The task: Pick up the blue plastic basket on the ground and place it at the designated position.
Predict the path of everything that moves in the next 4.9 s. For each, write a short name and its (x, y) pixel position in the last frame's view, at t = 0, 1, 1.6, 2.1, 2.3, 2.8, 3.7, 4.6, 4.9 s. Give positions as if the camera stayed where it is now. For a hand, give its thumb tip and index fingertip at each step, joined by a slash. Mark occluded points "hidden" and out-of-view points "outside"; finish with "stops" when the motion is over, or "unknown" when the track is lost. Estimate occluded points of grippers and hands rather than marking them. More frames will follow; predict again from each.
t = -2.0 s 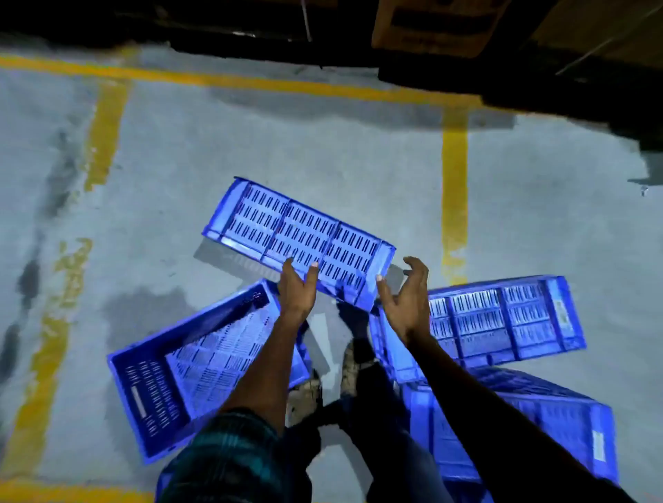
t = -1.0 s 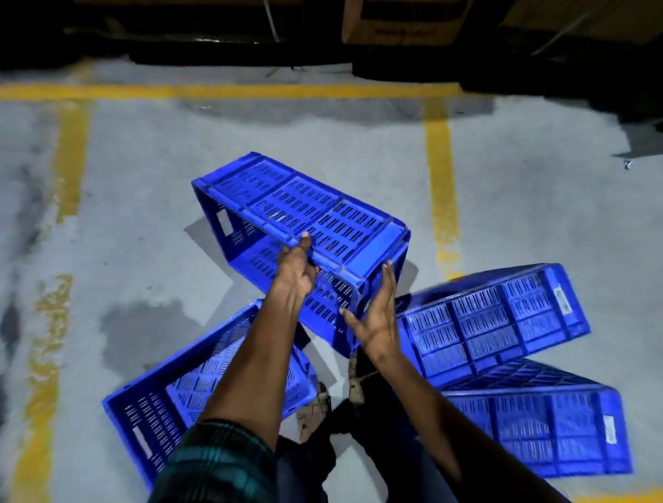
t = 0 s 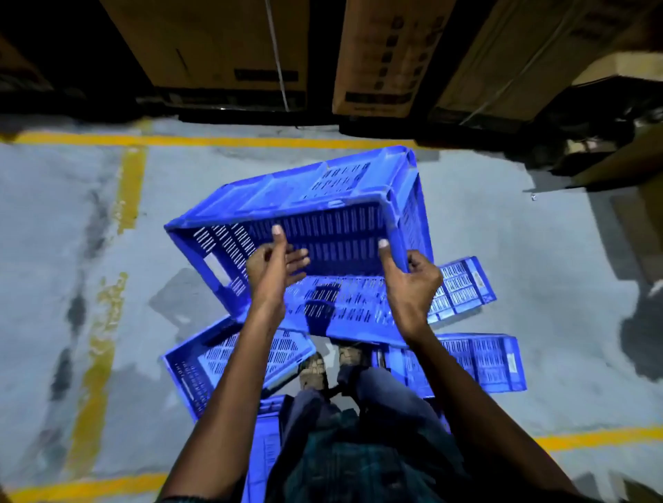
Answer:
blue plastic basket with solid base: (311, 247) (321, 232) (354, 148) (336, 129) (330, 135) (332, 163) (328, 170) (322, 167) (322, 167)
left hand: (280, 229)/(292, 249) (230, 243)/(212, 259) (248, 125)/(240, 140) (250, 104)/(245, 119) (251, 111)/(248, 123) (278, 149)/(274, 157) (289, 160)/(282, 160) (358, 99)/(358, 100) (369, 144)/(371, 147)
right hand: (387, 242)/(397, 274) (433, 223)/(446, 258) (463, 113)/(461, 127) (412, 97)/(422, 105) (395, 102)/(406, 109) (377, 144)/(386, 144) (367, 154)/(378, 149) (397, 133)/(410, 139) (406, 200)/(415, 213)

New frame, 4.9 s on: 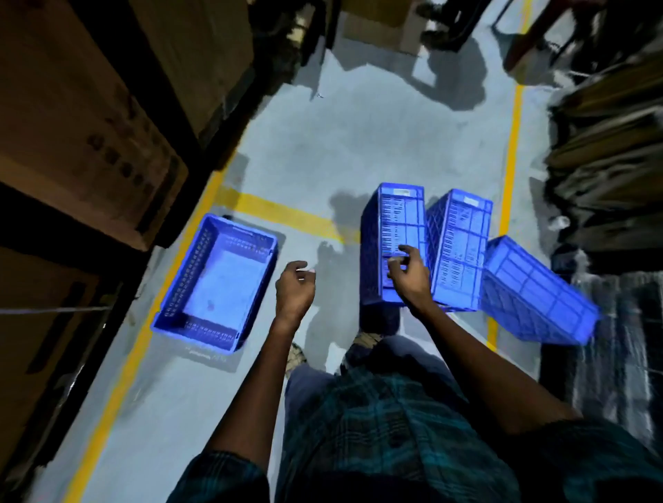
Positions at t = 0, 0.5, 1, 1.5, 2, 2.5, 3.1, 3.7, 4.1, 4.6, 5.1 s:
blue plastic basket with slotted base: (394, 244) (394, 244) (382, 246) (385, 239) (385, 246) (358, 225) (317, 222) (286, 279) (251, 288) (205, 321) (243, 322)
left hand: (315, 271)/(312, 266) (408, 255)/(402, 255) (393, 264)/(379, 262) (396, 253)/(376, 255) (390, 203)/(376, 205) (395, 217)/(365, 202) (368, 247)/(355, 235) (325, 279)/(305, 272) (313, 341)/(276, 370) (111, 472)/(78, 499) (94, 448)/(120, 459)
right hand: (395, 261)/(401, 253) (448, 280)/(447, 278) (426, 277)/(430, 278) (422, 255)/(423, 266) (433, 214)/(435, 232) (438, 191)/(419, 194) (418, 192)/(408, 186) (404, 248)/(408, 264) (370, 275)/(384, 273) (337, 270)/(340, 272) (307, 239)/(302, 235)

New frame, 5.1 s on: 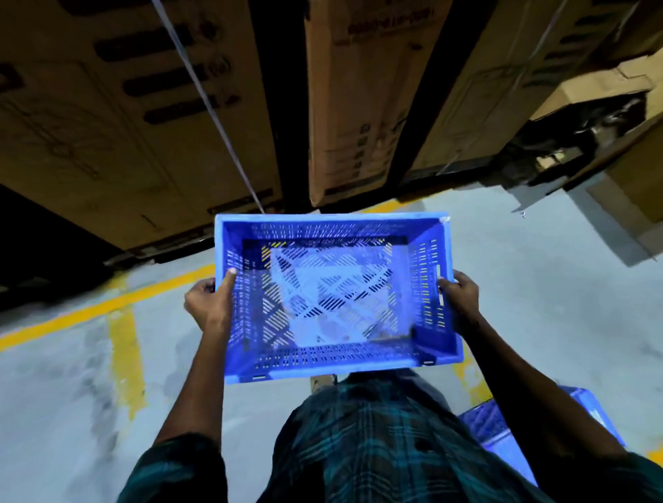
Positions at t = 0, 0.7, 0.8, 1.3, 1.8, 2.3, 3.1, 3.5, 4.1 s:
blue plastic basket with slotted base: (337, 296) (359, 250) (356, 247) (341, 243) (339, 245) (338, 250) (332, 250) stops
left hand: (232, 269)/(228, 289) (281, 249)/(277, 254) (283, 248)/(276, 253) (285, 246)/(280, 251) (287, 251)/(281, 253) (281, 258)/(278, 260) (286, 262)/(275, 263) (309, 264)/(295, 257) (354, 275)/(357, 268)
right hand: (438, 284)/(436, 280) (421, 218)/(424, 224) (412, 216)/(417, 221) (388, 221)/(394, 225) (389, 227)/(391, 223) (395, 229)/(391, 227) (378, 243)/(391, 233) (363, 256)/(374, 248) (415, 297)/(429, 293)

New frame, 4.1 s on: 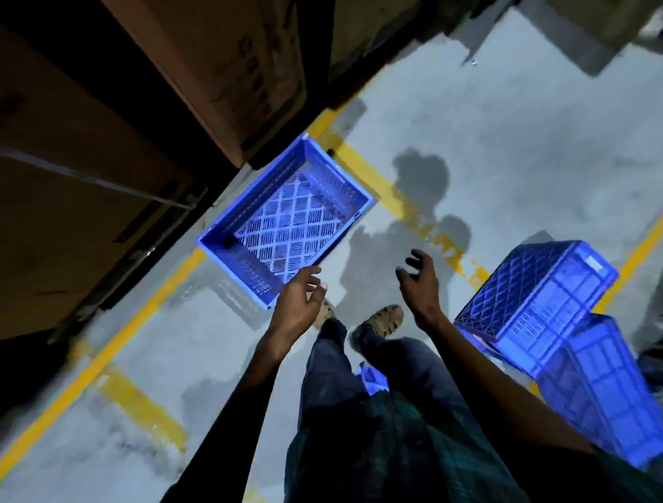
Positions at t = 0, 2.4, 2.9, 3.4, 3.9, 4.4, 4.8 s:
blue plastic basket with slotted base: (537, 306) (541, 285) (530, 289) (538, 306) (518, 303) (463, 334) (423, 336)
left hand: (324, 286)/(323, 272) (542, 374)/(541, 358) (541, 331)/(554, 328) (574, 312)/(580, 311) (564, 341)/(581, 340) (500, 379)/(521, 366) (438, 396)/(455, 387)
right hand: (403, 270)/(416, 254) (559, 418)/(566, 419) (602, 432)/(599, 429) (662, 383)/(639, 375) outside (571, 334)/(556, 332) (521, 330)/(517, 332)

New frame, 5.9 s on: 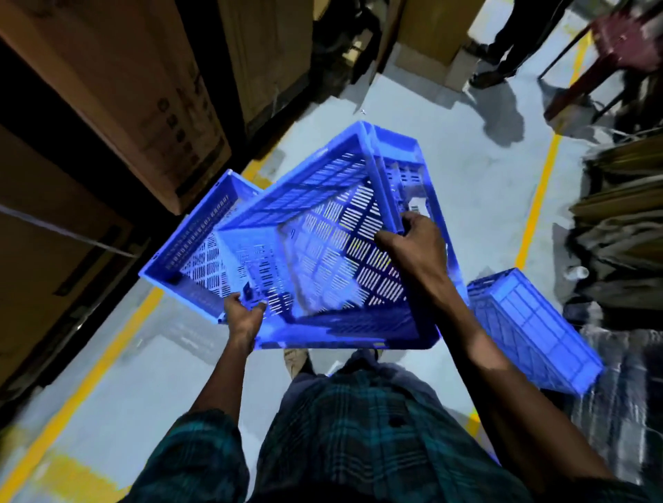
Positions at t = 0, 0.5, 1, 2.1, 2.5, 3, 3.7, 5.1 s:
blue plastic basket with slotted base: (337, 247) (328, 269) (287, 265) (232, 249) (241, 250) (241, 249) (254, 208) (254, 208)
left hand: (267, 308)/(246, 302) (227, 307)/(226, 308) (192, 314)/(189, 314) (153, 260)/(160, 268) (160, 265)/(165, 282) (152, 259)/(161, 276) (191, 267)/(163, 288) (462, 262)/(471, 256)
right hand: (379, 234)/(390, 236) (384, 273)/(387, 259) (347, 218)/(351, 214) (241, 158)/(248, 157) (257, 161)/(261, 157) (259, 163)/(262, 160) (239, 189)/(250, 164) (550, 385)/(549, 377)

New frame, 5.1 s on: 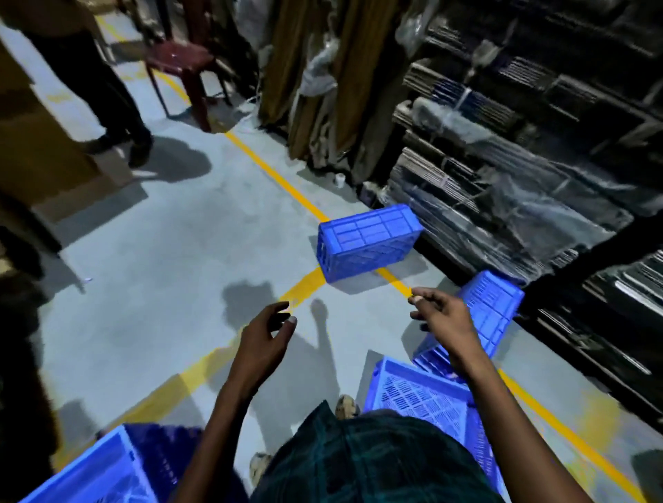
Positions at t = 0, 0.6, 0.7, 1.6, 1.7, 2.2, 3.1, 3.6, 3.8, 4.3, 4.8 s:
blue plastic basket with slotted base: (368, 243) (368, 243) (368, 243) (368, 243) (368, 243) (373, 243) (377, 251) (366, 229) (361, 220) (314, 210) (262, 223)
left hand: (300, 317)/(298, 302) (384, 237)/(383, 233) (381, 218)/(381, 216) (361, 203)/(356, 201) (359, 209)/(353, 203) (349, 233)/(343, 221) (351, 224)/(339, 228) (312, 213)/(295, 220) (297, 213)/(287, 221) (312, 172)/(306, 182) (298, 157)/(282, 163)
right hand: (419, 297)/(414, 292) (464, 247)/(460, 244) (458, 228)/(454, 226) (391, 197)/(390, 197) (383, 203)/(383, 200) (372, 224)/(366, 212) (377, 230)/(377, 231) (376, 213)/(363, 214) (380, 207)/(364, 207) (387, 213)/(379, 214) (336, 215)/(335, 207)

